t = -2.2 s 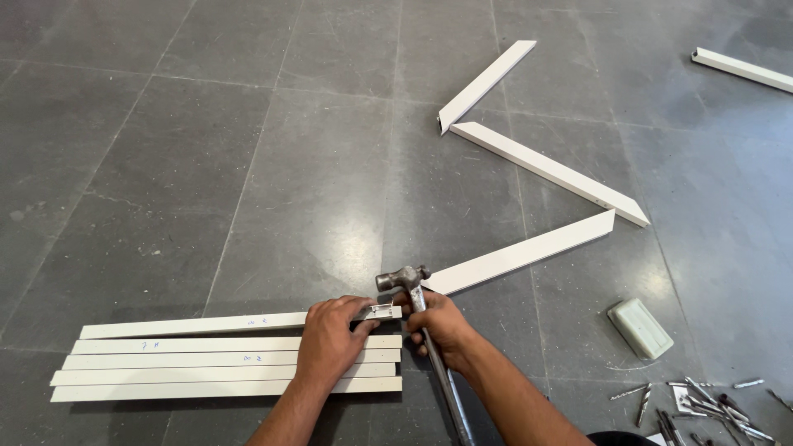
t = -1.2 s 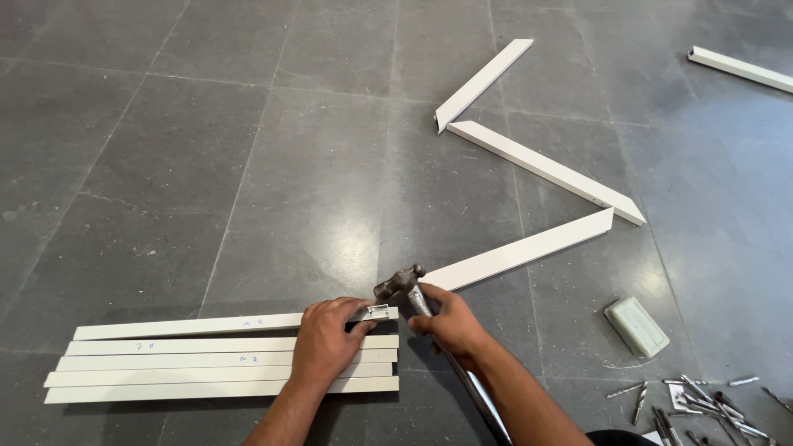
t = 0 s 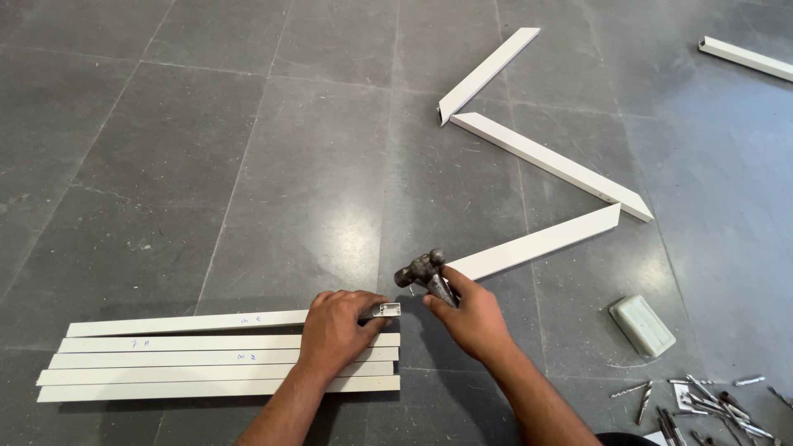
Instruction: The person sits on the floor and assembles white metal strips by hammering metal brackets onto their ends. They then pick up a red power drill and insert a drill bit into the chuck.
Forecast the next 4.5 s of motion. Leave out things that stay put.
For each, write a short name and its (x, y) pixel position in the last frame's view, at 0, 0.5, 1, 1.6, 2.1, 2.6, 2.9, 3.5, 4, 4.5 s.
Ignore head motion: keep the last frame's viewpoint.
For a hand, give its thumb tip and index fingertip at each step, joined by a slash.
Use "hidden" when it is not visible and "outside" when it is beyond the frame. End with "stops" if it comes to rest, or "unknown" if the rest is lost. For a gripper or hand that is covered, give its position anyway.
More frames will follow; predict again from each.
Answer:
ball-peen hammer with steel handle: (446, 295) (440, 293) (437, 315) (443, 304) (450, 299) (432, 320) (459, 310) (520, 373) stops
small white and metal bracket: (385, 310) (385, 309) (382, 310) (388, 311) (388, 310) (391, 311) (384, 309) (383, 320) (424, 334) (469, 349)
bundle of white metal strips: (223, 365) (223, 365) (223, 365) (223, 365) (223, 365) (223, 365) (223, 365) (223, 365) (238, 360) (229, 387)
left hand: (387, 324)/(386, 303) (388, 323)/(387, 302) (391, 323)/(385, 306) (390, 324)/(386, 305) (391, 326)/(386, 306) (392, 326)/(382, 309) (387, 323)/(384, 300) (384, 336)/(382, 311) (316, 403)/(329, 294) (304, 392)/(331, 320)
right hand: (427, 300)/(445, 270) (429, 300)/(442, 283) (422, 321)/(432, 287) (432, 307)/(447, 280) (435, 302)/(451, 279) (410, 322)/(416, 277) (440, 307)/(448, 277) (454, 350)/(444, 332) (445, 330)/(459, 311) (362, 413)/(342, 361)

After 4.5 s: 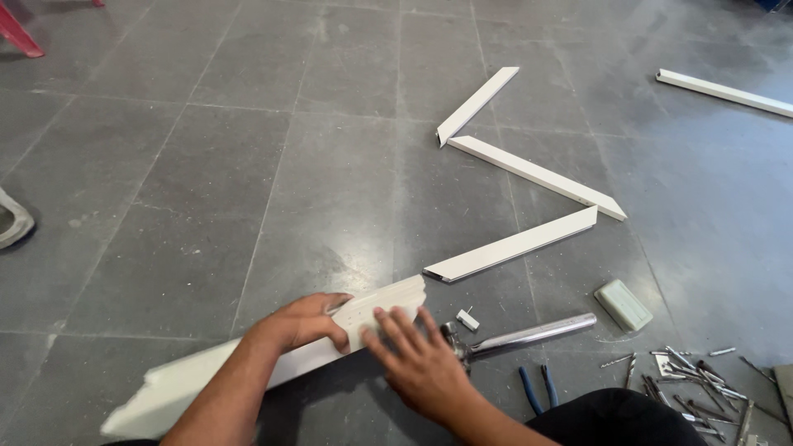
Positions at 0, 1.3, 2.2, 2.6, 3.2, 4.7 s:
bundle of white metal strips: (273, 357) (285, 343) (280, 338) (119, 334) (89, 269) hidden
mitred white metal strip: (539, 175) (539, 175) (539, 175) (539, 175) (539, 175) (520, 182)
left hand: (338, 353)/(354, 302) (368, 368)/(351, 292) (352, 363)/(349, 292) (220, 318)/(188, 253) (133, 282)/(77, 271) (443, 185)/(433, 160)
right hand: (385, 376)/(367, 329) (435, 286)/(427, 281) (438, 284)/(430, 276) (450, 273)/(434, 267) (501, 262)/(505, 252) (490, 206)/(506, 182)

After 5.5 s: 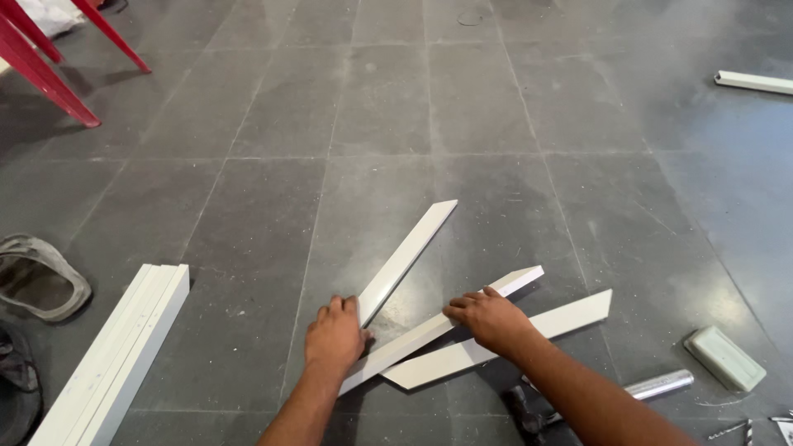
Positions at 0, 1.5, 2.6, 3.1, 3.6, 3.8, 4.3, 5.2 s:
mitred white metal strip: (396, 266) (397, 305) (338, 366) (340, 370) (334, 367) (413, 352) hidden hidden
mitred white metal strip: (436, 327) (403, 314) (337, 377) (339, 379) (330, 377) (410, 359) (457, 361) (457, 361)
mitred white metal strip: (506, 338) (408, 326) (329, 378) (329, 380) (309, 372) (379, 355) hidden hidden
left hand: (366, 338)/(350, 312) (374, 354)/(363, 306) (422, 400)/(403, 349) (424, 403)/(405, 353) (419, 392)/(400, 340) (414, 395)/(399, 328) (547, 366)/(523, 316) outside
right hand: (479, 316)/(447, 308) (441, 319)/(441, 306) (491, 360)/(490, 362) (495, 361)/(493, 364) (551, 346)/(541, 336) (636, 346)/(619, 333) outside outside

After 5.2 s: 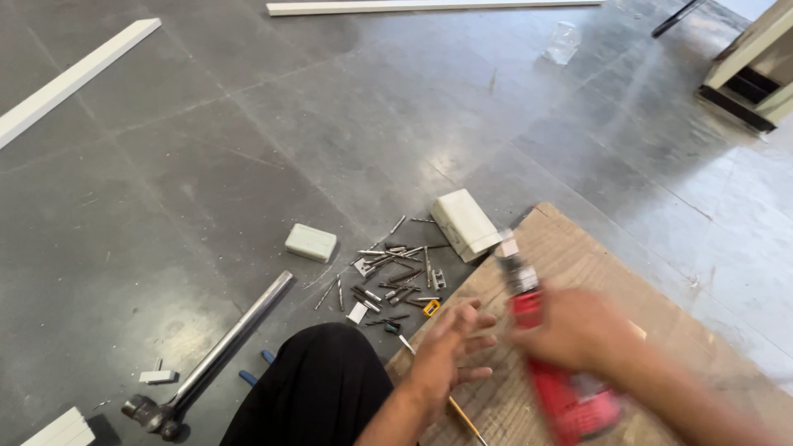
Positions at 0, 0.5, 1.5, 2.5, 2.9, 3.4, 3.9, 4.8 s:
red power drill: (558, 365) (424, 379) (445, 395) (438, 410) (439, 401) (450, 394) (460, 389) (458, 383)
silver driver bit: (506, 234) (378, 270) (396, 293) (407, 303) (420, 297) (455, 267) (458, 253) hidden
left hand: (466, 313)/(475, 308) (397, 285)/(404, 299) (430, 315)/(424, 327) (440, 334)/(436, 342) (447, 343)/(445, 350) (467, 355)/(457, 366) (473, 371)/(465, 375) (475, 358)/(463, 368)
right hand: (515, 335)/(551, 306) (420, 418)/(449, 344) outside/(467, 375) (464, 438)/(456, 386) (414, 302)/(410, 314) (450, 274)/(447, 276) (461, 259)/(459, 262) (440, 269)/(441, 256)

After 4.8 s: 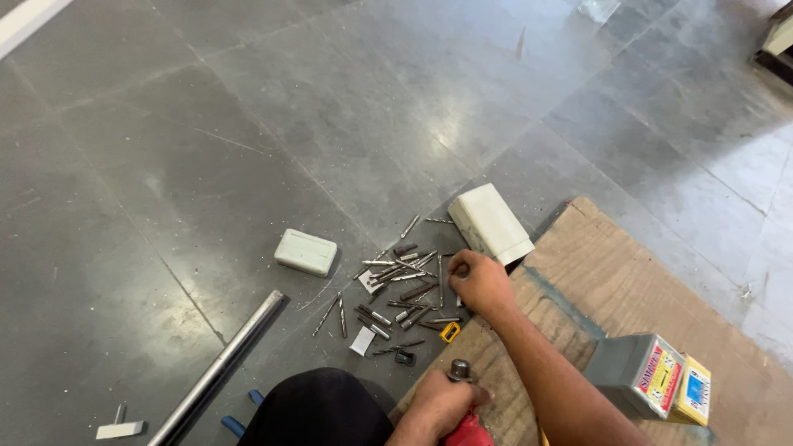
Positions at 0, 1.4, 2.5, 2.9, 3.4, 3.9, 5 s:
red power drill: (468, 427) outside outside outside outside outside outside
thin steel drill bit: hidden (183, 376) (156, 405) (156, 399) hidden hidden hidden
left hand: (489, 395)/(474, 404) (177, 395)/(218, 401) (150, 423)/(188, 429) (150, 424)/(190, 425) (177, 432)/(249, 417) outside outside
right hand: (450, 280)/(451, 263) outside/(308, 388) outside outside outside outside outside

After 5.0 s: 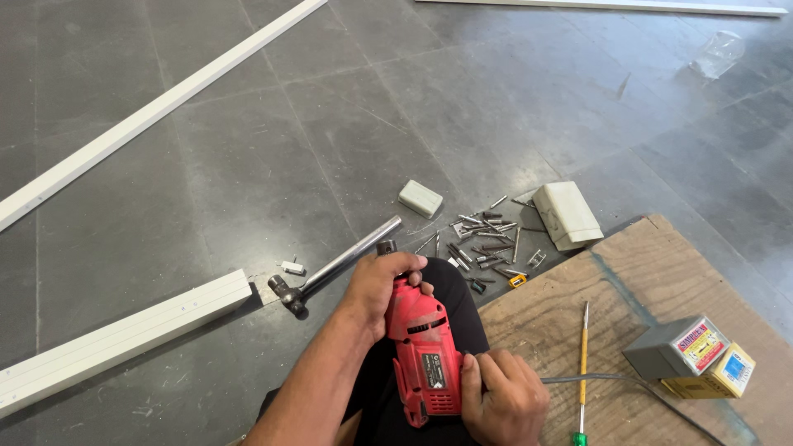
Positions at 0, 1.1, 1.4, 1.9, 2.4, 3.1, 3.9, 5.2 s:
thin steel drill bit: hidden hidden hidden (385, 229) (380, 217) (371, 215) (368, 217) hidden
left hand: (418, 259)/(413, 272) (421, 261)/(416, 270) (422, 260)/(413, 273) (373, 216)/(397, 198) (375, 221)/(391, 201) (369, 214)/(384, 210) (368, 214)/(383, 212) (372, 218)/(386, 219)

